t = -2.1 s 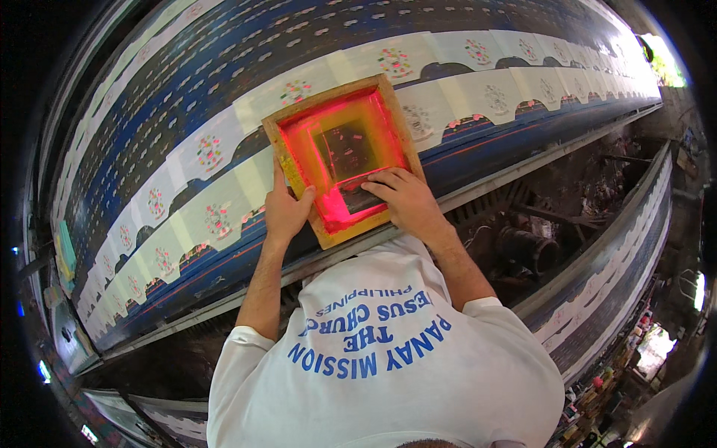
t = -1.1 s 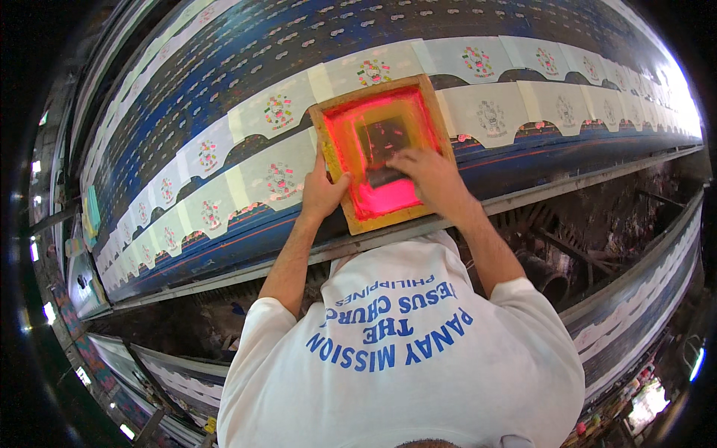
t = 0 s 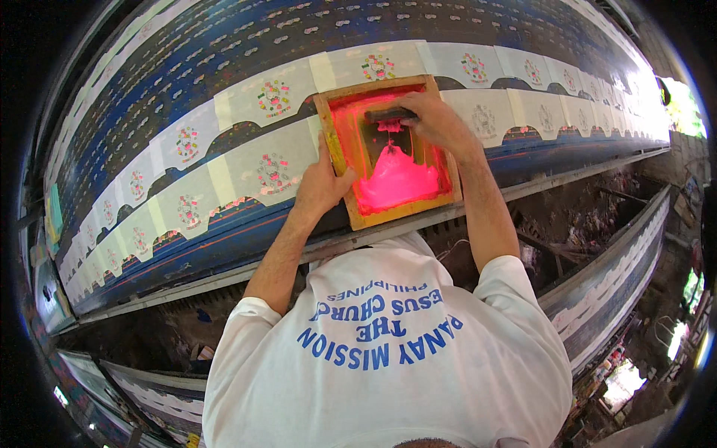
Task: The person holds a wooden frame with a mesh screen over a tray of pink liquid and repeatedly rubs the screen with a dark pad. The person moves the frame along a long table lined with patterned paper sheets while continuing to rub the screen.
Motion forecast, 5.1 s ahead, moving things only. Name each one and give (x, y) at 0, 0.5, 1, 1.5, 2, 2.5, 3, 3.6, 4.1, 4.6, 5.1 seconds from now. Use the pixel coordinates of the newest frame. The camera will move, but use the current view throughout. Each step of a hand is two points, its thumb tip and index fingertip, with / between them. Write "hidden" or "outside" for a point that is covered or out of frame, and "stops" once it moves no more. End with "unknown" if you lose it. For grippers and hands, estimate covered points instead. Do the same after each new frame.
wooden screen printing frame: (388, 150) (388, 149) (470, 131) (476, 131) (468, 132) (474, 133) (473, 134) (510, 125) (537, 124) (523, 125) (529, 125)
dark squeegee pad: (390, 114) (397, 188) (479, 166) (485, 167) (474, 104) (487, 143) (486, 150) (519, 155) (545, 151) (544, 148) (542, 137)
left hand: (352, 168)/(316, 134) (350, 170)/(314, 133) (434, 148)/(404, 107) (440, 146)/(413, 106) (442, 146)/(413, 106) (446, 145)/(414, 105) (447, 147)/(413, 109) (480, 138)/(456, 98) (513, 133)/(490, 99) (506, 133)/(491, 100) (514, 133)/(494, 101)
right hand: (409, 122)/(393, 108) (423, 195)/(403, 177) (495, 177)/(486, 157) (500, 175)/(492, 157) (489, 112)/(477, 97) (506, 148)/(491, 132) (504, 155)/(490, 139) (530, 164)/(524, 146) (552, 162)/(550, 145) (552, 153)/(546, 138) (550, 142)/(544, 129)

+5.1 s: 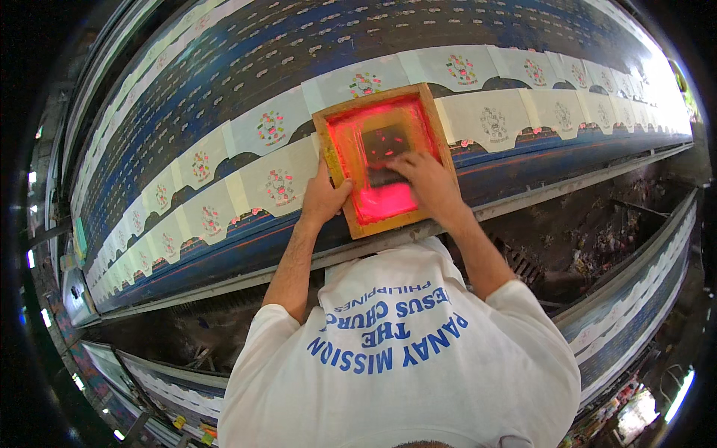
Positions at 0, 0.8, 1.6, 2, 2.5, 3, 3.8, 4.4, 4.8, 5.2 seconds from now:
wooden screen printing frame: (385, 159) (391, 161) (474, 138) (488, 135) (481, 136) (487, 136) (492, 136) (548, 125) (557, 125) (545, 126)
dark squeegee pad: (389, 176) (398, 177) (481, 168) (492, 165) (490, 109) (498, 168) (499, 167) (556, 156) (567, 154) (562, 120)
left hand: (349, 179)/(324, 146) (357, 177)/(323, 148) (435, 158)/(402, 119) (452, 153)/(425, 114) (453, 154)/(420, 118) (462, 154)/(425, 121) (459, 150)/(421, 115) (520, 138)/(495, 100) (530, 137)/(509, 101) (529, 137)/(507, 103)
right hand: (409, 179)/(390, 163) (420, 180)/(397, 164) (496, 179)/(485, 157) (508, 175)/(500, 154) (506, 117)/(492, 101) (513, 170)/(499, 156) (516, 176)/(504, 157) (567, 167)/(561, 148) (575, 165)/(571, 147) (571, 127)/(563, 113)

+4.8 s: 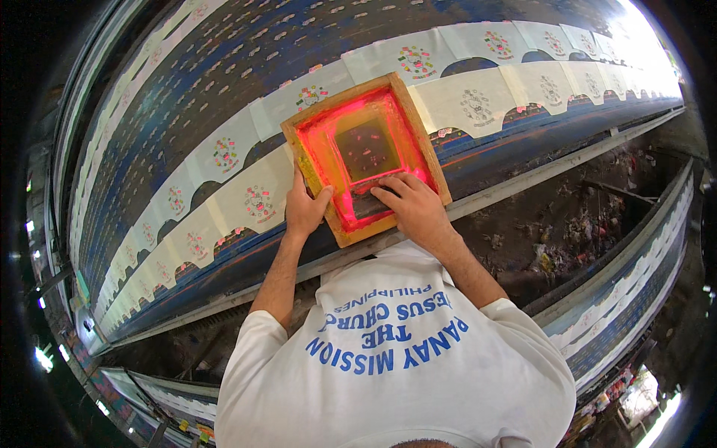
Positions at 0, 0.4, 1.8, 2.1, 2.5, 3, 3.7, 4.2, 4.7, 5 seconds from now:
wooden screen printing frame: (366, 158) (365, 157) (370, 160) (380, 149) (470, 120) (471, 118) (465, 123) (474, 120) (477, 120) (485, 112)
dark squeegee pad: (372, 202) (358, 156) (378, 192) (388, 189) (479, 155) (482, 156) (471, 130) (471, 83) (490, 148) (501, 146)
left hand: (329, 187)/(297, 152) (330, 187)/(299, 154) (338, 182)/(301, 151) (346, 180)/(305, 145) (433, 144)/(393, 105) (434, 142)/(401, 105) (436, 143)/(397, 108) (444, 138)/(400, 104) (444, 137)/(400, 103) (455, 134)/(412, 97)
right hand: (398, 208)/(377, 190) (381, 158)/(360, 144) (403, 199)/(381, 182) (417, 196)/(394, 176) (498, 163)/(484, 143) (500, 164)/(487, 144) (489, 132)/(471, 119) (491, 92)/(474, 74) (510, 155)/(493, 138) (520, 152)/(506, 134)

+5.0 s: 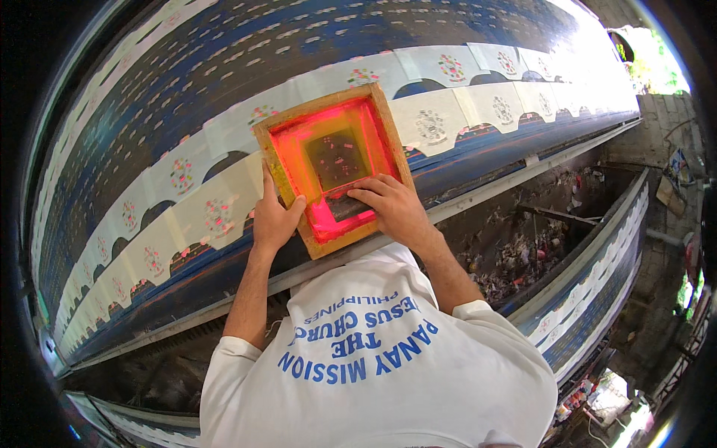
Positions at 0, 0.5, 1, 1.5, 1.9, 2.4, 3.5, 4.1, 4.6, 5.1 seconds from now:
wooden screen printing frame: (335, 168) (426, 138) (415, 141) (415, 141) (424, 139) (426, 140) (497, 118) (483, 117) (490, 119) (491, 122)
dark squeegee pad: (348, 205) (438, 171) (437, 167) (431, 151) (427, 115) (440, 164) (505, 145) (491, 97) (503, 134) (502, 129)
left hand: (303, 196)/(263, 160) (390, 161)/(353, 123) (385, 162)/(352, 123) (386, 162)/(350, 125) (392, 158)/(353, 122) (395, 157)/(356, 123) (471, 132)/(446, 95) (466, 131)/(438, 95) (475, 131)/(444, 100) (473, 134)/(440, 105)
right hand: (376, 208)/(353, 192) (456, 178)/(443, 160) (454, 168)/(440, 154) (448, 155)/(434, 141) (440, 122)/(428, 108) (459, 172)/(443, 154) (514, 153)/(508, 136) (501, 107)/(493, 94) (514, 135)/(504, 124) (515, 133)/(504, 119)

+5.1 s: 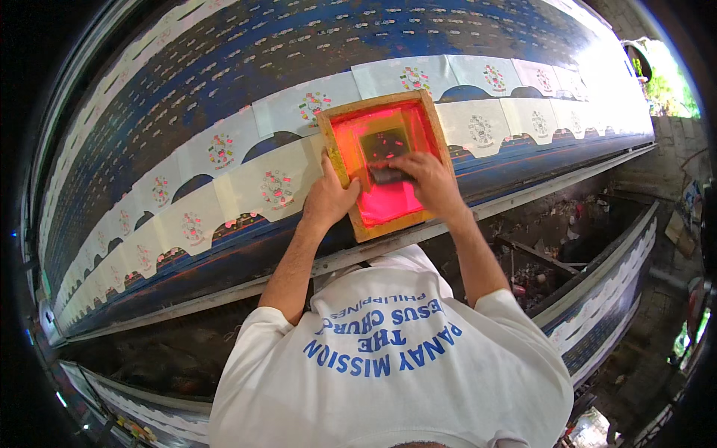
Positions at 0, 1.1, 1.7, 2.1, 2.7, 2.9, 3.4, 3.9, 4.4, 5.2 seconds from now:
wooden screen printing frame: (387, 164) (475, 141) (462, 141) (472, 142) (472, 143) (477, 144) (503, 133) (533, 130) (517, 132) (528, 132)
dark squeegee pad: (391, 175) (480, 170) (474, 115) (480, 169) (479, 147) (486, 168) (509, 161) (539, 156) (538, 118) (536, 112)
left hand: (354, 183)/(319, 150) (443, 155)/(415, 119) (439, 157)/(411, 120) (443, 156)/(414, 117) (449, 156)/(415, 118) (449, 156)/(417, 119) (476, 147)/(451, 108) (514, 142)/(490, 111) (504, 144)/(481, 113) (510, 142)/(487, 108)
right hand: (413, 179)/(394, 161) (493, 180)/(486, 160) (486, 127)/(478, 110) (494, 173)/(483, 159) (495, 154)/(484, 138) (501, 178)/(489, 158) (521, 173)/(515, 153) (546, 166)/(543, 149) (545, 125)/(538, 113) (543, 118)/(537, 108)

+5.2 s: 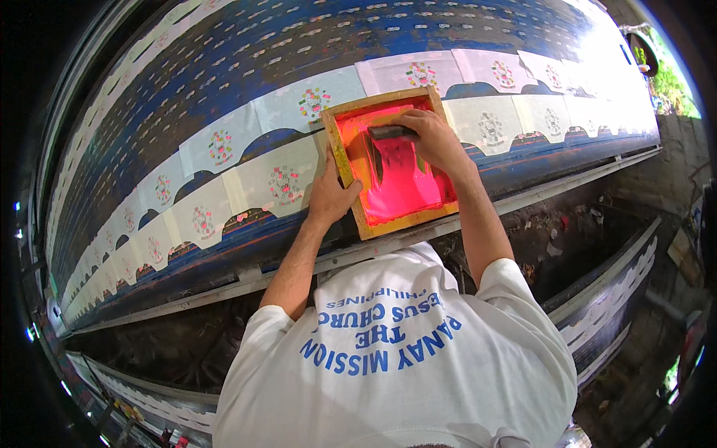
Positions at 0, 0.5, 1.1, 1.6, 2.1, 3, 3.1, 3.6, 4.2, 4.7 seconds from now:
wooden screen printing frame: (393, 160) (396, 160) (477, 138) (481, 138) (467, 141) (480, 143) (481, 139) (517, 129) (543, 128) (528, 129)
dark squeegee pad: (392, 132) (403, 195) (484, 173) (493, 172) (471, 139) (494, 154) (495, 169) (528, 163) (554, 159) (546, 112)
left hand: (357, 180)/(326, 143) (358, 181)/(328, 145) (443, 158)/(419, 124) (444, 157)/(420, 123) (446, 157)/(417, 124) (456, 158)/(426, 121) (457, 155)/(427, 119) (489, 145)/(470, 114) (521, 140)/(502, 109) (516, 141)/(491, 111)
right hand: (405, 139)/(393, 126) (421, 201)/(405, 182) (499, 181)/(489, 162) (505, 176)/(494, 160) (486, 141)/(474, 130) (508, 155)/(496, 140) (511, 174)/(499, 159) (540, 170)/(533, 153) (562, 168)/(556, 151) (553, 121)/(547, 107)

